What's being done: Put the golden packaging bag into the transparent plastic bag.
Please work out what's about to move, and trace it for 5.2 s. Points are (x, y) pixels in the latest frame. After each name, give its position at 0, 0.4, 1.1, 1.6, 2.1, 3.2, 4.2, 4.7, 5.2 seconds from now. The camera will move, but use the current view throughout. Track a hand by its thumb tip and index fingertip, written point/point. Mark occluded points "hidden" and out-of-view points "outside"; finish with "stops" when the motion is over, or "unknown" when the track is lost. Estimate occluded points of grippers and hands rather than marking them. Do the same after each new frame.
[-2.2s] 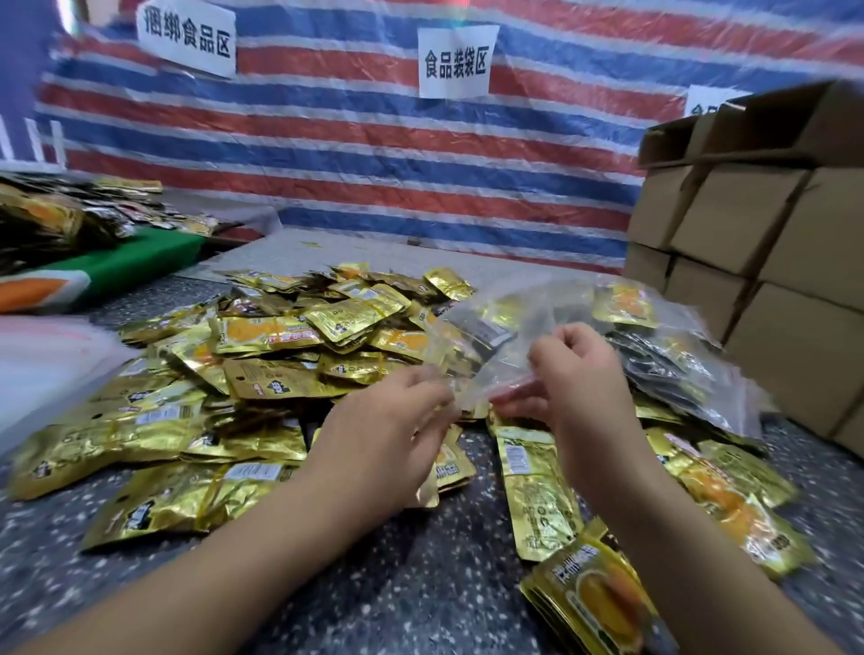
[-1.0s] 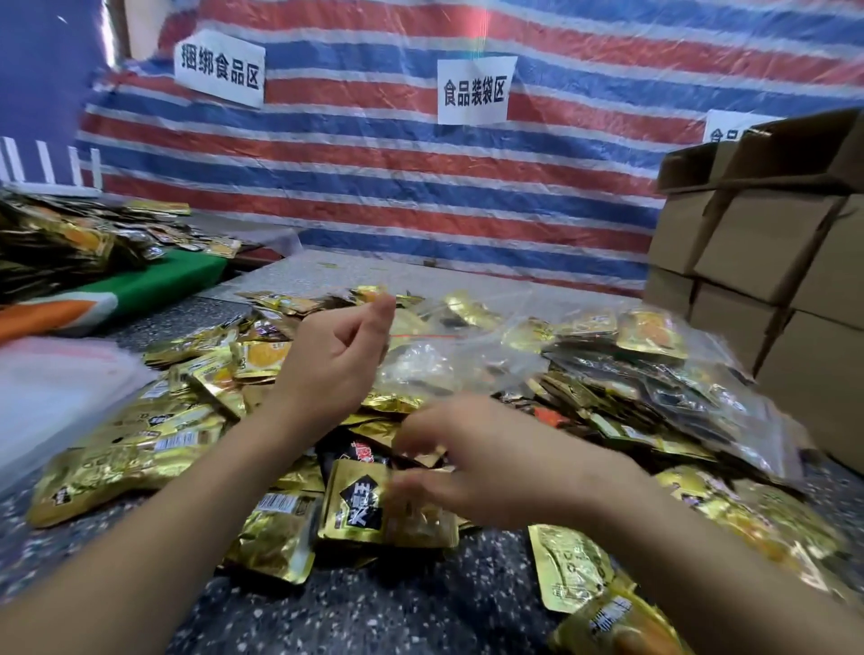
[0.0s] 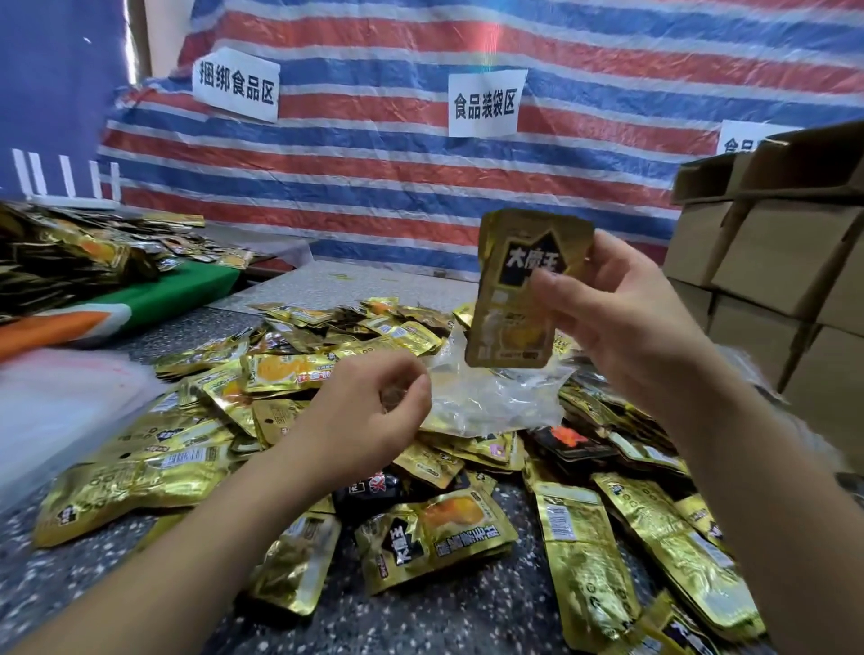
transparent zip bag: (493, 394) (495, 415) (487, 410) (476, 412) (497, 418) (490, 426) (464, 389) (452, 399) (452, 415)
gold packet bundle with black logo: (527, 288) (495, 351) (501, 357) (495, 368) (490, 394) (465, 465) (459, 482) (456, 488) (456, 511)
left hand: (432, 379)/(427, 401) (428, 371)/(433, 396) (439, 364)/(447, 383) (427, 342)/(449, 346) (450, 368)/(460, 354) (425, 330)/(441, 342) (413, 317)/(447, 336) (397, 327)/(420, 350) (398, 347)/(416, 345)
right hand: (536, 286)/(523, 250) (490, 362)/(488, 320) (501, 368)/(478, 327) (486, 366)/(477, 345) (484, 396)/(466, 343) (467, 380)/(455, 360) (504, 289)/(502, 303) (566, 477)/(629, 518) (543, 556)/(607, 554)

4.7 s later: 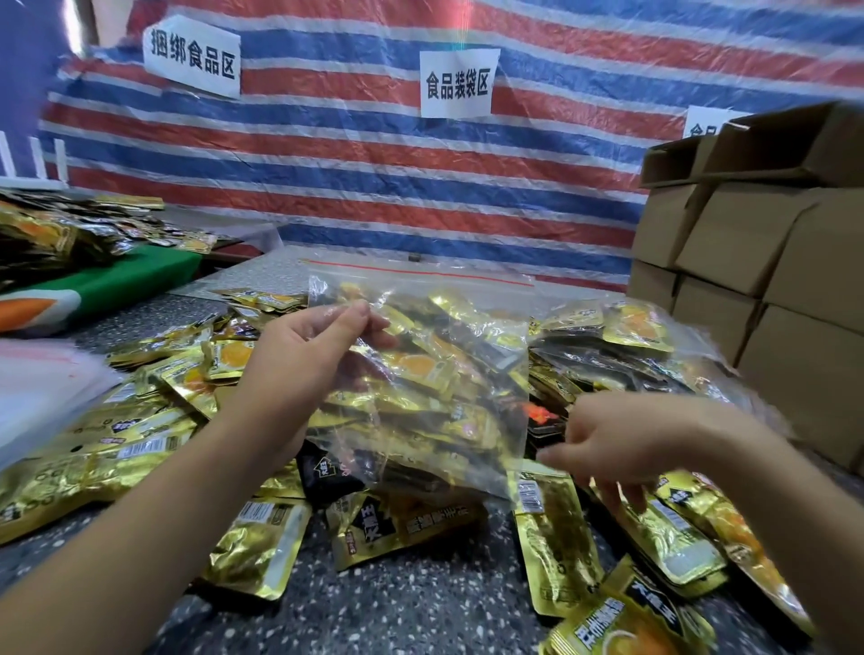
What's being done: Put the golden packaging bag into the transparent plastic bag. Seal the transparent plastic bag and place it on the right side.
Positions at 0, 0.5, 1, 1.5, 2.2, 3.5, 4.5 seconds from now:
transparent zip bag: (421, 378) (422, 395) (411, 417) (418, 432) (414, 433) (422, 455) (455, 352)
gold packet bundle with black logo: (425, 466) (426, 488) (416, 508) (416, 515) (415, 510) (417, 520) (434, 475)
gold packet bundle with barcode: (556, 536) (536, 538) (551, 433) (547, 190) (479, 261) (462, 400) (469, 402)
left hand: (364, 306)/(388, 329) (365, 327)/(385, 325) (366, 327)/(383, 337) (382, 327)/(402, 339) (379, 312)/(393, 328) (383, 304)/(417, 364) (426, 362)/(443, 381)
right hand: (535, 452)/(595, 488) (513, 529)/(574, 524) (539, 433)/(540, 442) (553, 190)/(539, 198) (487, 274)/(475, 279) (437, 395)/(443, 374) (498, 255)/(502, 256)

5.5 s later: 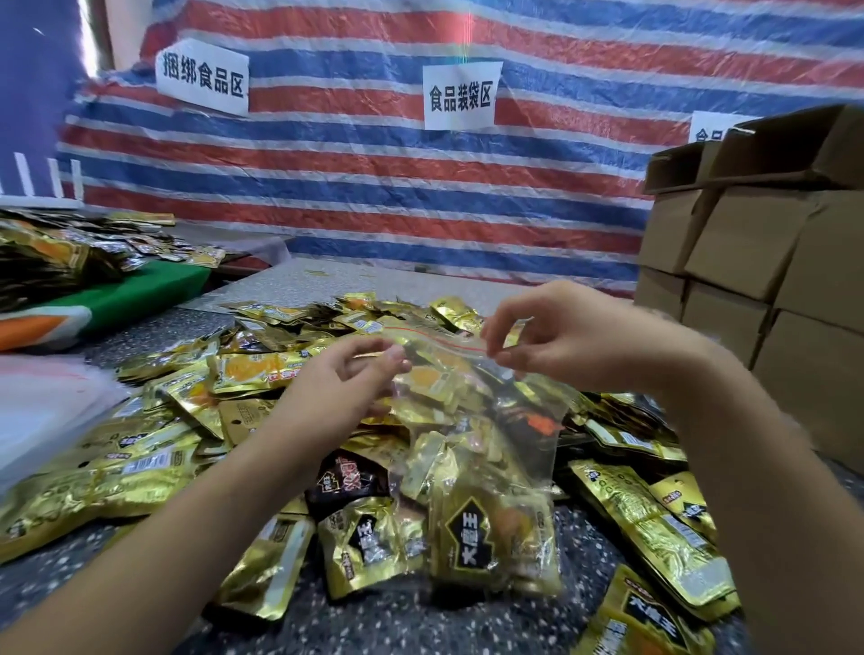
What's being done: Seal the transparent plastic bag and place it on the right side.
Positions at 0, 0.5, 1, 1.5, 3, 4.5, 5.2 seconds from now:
transparent zip bag: (475, 452) (467, 473) (468, 471) (468, 471) (465, 480) (442, 455) (446, 453)
gold packet bundle with barcode: (459, 470) (450, 469) (454, 468) (453, 467) (451, 473) (436, 487) (446, 474)
left hand: (401, 349)/(400, 344) (406, 355)/(422, 367) (403, 353)/(421, 357) (408, 353)/(427, 362) (403, 358)/(416, 368) (350, 326)/(368, 348) (364, 320)/(388, 340)
right hand: (487, 357)/(486, 359) (426, 361)/(426, 359) (416, 353)/(422, 364) (412, 351)/(419, 366) (411, 358)/(416, 372) (504, 349)/(508, 358) (513, 326)/(525, 337)

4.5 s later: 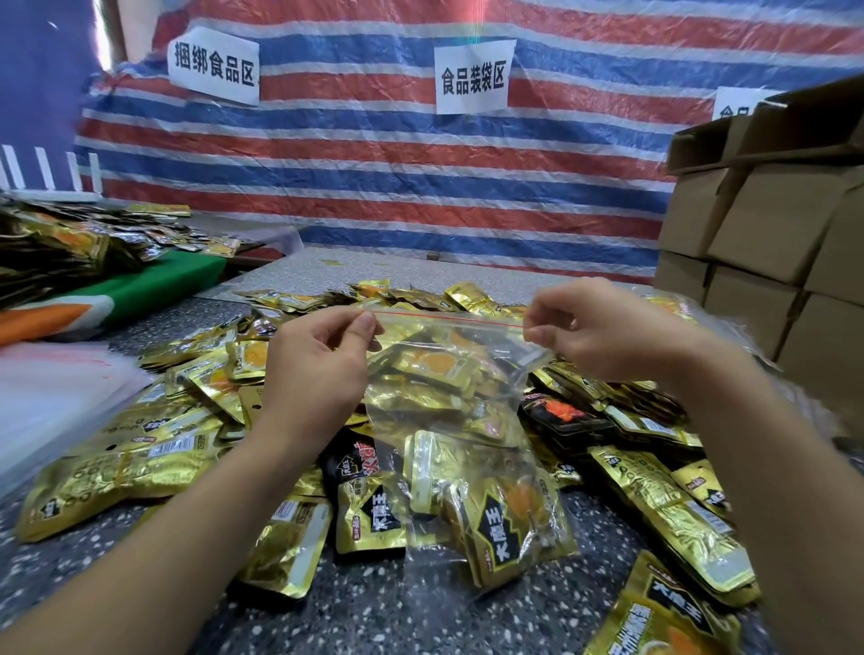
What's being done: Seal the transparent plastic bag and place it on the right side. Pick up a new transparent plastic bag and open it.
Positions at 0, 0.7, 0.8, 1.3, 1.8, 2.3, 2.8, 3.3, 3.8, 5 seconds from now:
transparent zip bag: (462, 439) (465, 437) (473, 427) (439, 362) (484, 343) (581, 294) (689, 305) (680, 314) stops
gold packet bundle with black logo: (513, 527) (510, 522) (515, 523) (507, 440) (475, 401) (539, 312) (645, 296) stops
gold packet bundle with barcode: (456, 470) (465, 457) (470, 452) (460, 388) (475, 344) (597, 281) (695, 290) (695, 309) stops
left hand: (367, 310)/(386, 332) (381, 304)/(405, 325) (417, 332)/(441, 362) (417, 376)/(424, 373) (447, 384)/(450, 381) (409, 323)/(428, 338) (437, 349)/(457, 372) (440, 350)/(460, 379) (442, 352)/(456, 384) (219, 312)/(194, 332)
right hand: (523, 333)/(527, 342) (532, 310)/(545, 320) (539, 298)/(548, 308) (499, 369)/(502, 399) (506, 388)/(499, 385) (569, 328)/(540, 321) (652, 294)/(633, 303) (666, 313)/(642, 330) (658, 321)/(644, 323) (550, 409)/(554, 438)

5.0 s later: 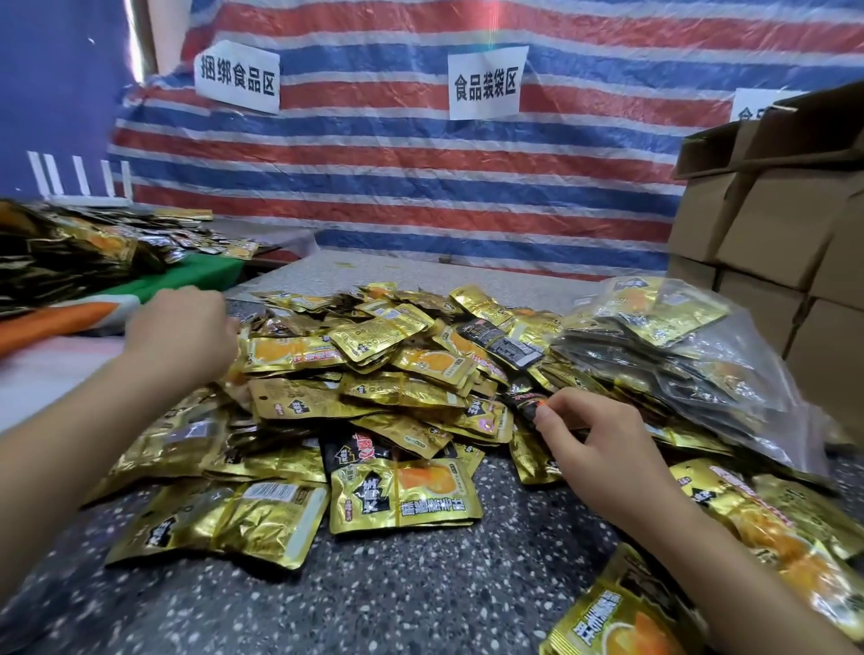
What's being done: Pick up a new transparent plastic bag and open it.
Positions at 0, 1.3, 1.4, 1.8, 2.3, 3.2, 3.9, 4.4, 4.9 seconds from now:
transparent zip bag: (47, 378) (47, 378) (47, 378) (7, 392) (416, 401) (467, 408) (569, 365) (554, 386) (535, 374)
left hand: (232, 311)/(209, 329) (107, 392)/(102, 395) (113, 386)/(107, 389) (142, 312)/(145, 353) (480, 389)/(491, 400) (520, 498)/(528, 435) (484, 417)/(475, 445) (506, 454)/(478, 462) (513, 478)/(466, 481)
right hand: (536, 406)/(538, 434) (526, 421)/(530, 449) (526, 420)/(530, 448) (530, 414)/(529, 439) (536, 390)/(512, 435) (514, 425)/(499, 431) (497, 413)/(490, 410) (489, 429)/(479, 435) (470, 440)/(463, 455)

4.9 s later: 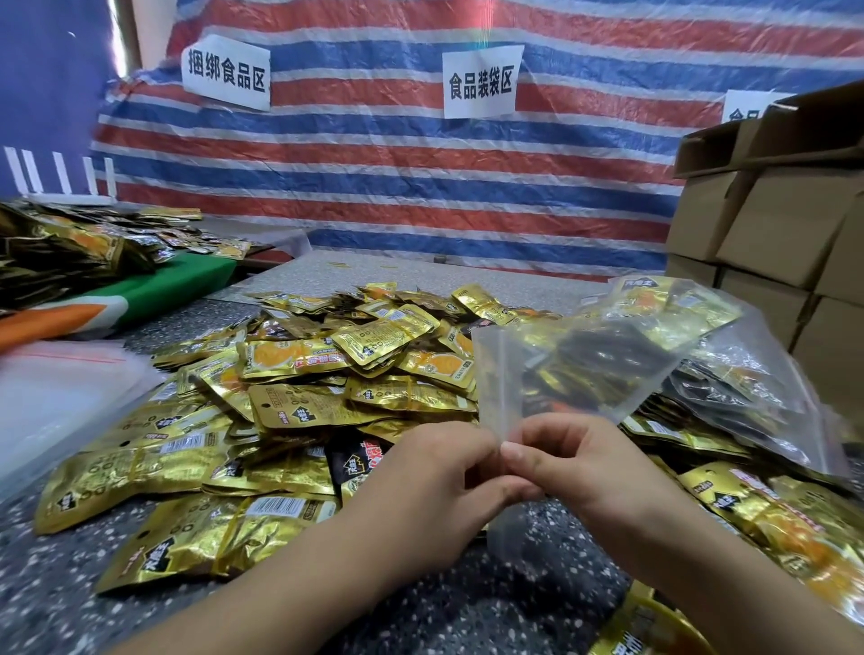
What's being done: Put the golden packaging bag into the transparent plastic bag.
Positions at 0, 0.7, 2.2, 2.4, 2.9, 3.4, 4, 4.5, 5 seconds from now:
transparent zip bag: (574, 378) (565, 379) (481, 458) (483, 482) (492, 488) (500, 492) (510, 485) (510, 473) (504, 495)
gold packet bundle with orange picture: (437, 367) (437, 367) (437, 367) (437, 367) (431, 354) (529, 294) (473, 296) (447, 338) (462, 393)
left hand: (541, 488)/(491, 492) (468, 403)/(471, 400) (394, 336)/(353, 406) (414, 369)/(377, 434) (414, 371)/(383, 432) (414, 367)/(390, 426) (414, 362)/(384, 416) (418, 358)/(412, 393) (428, 373)/(428, 388)
right hand: (495, 449)/(486, 464) (586, 406)/(595, 409) (531, 337)/(529, 358) (460, 351)/(469, 358) (439, 369)/(475, 358) (566, 285)/(567, 293) (508, 269)/(502, 249) (466, 357)/(456, 326) (451, 421)/(465, 396)

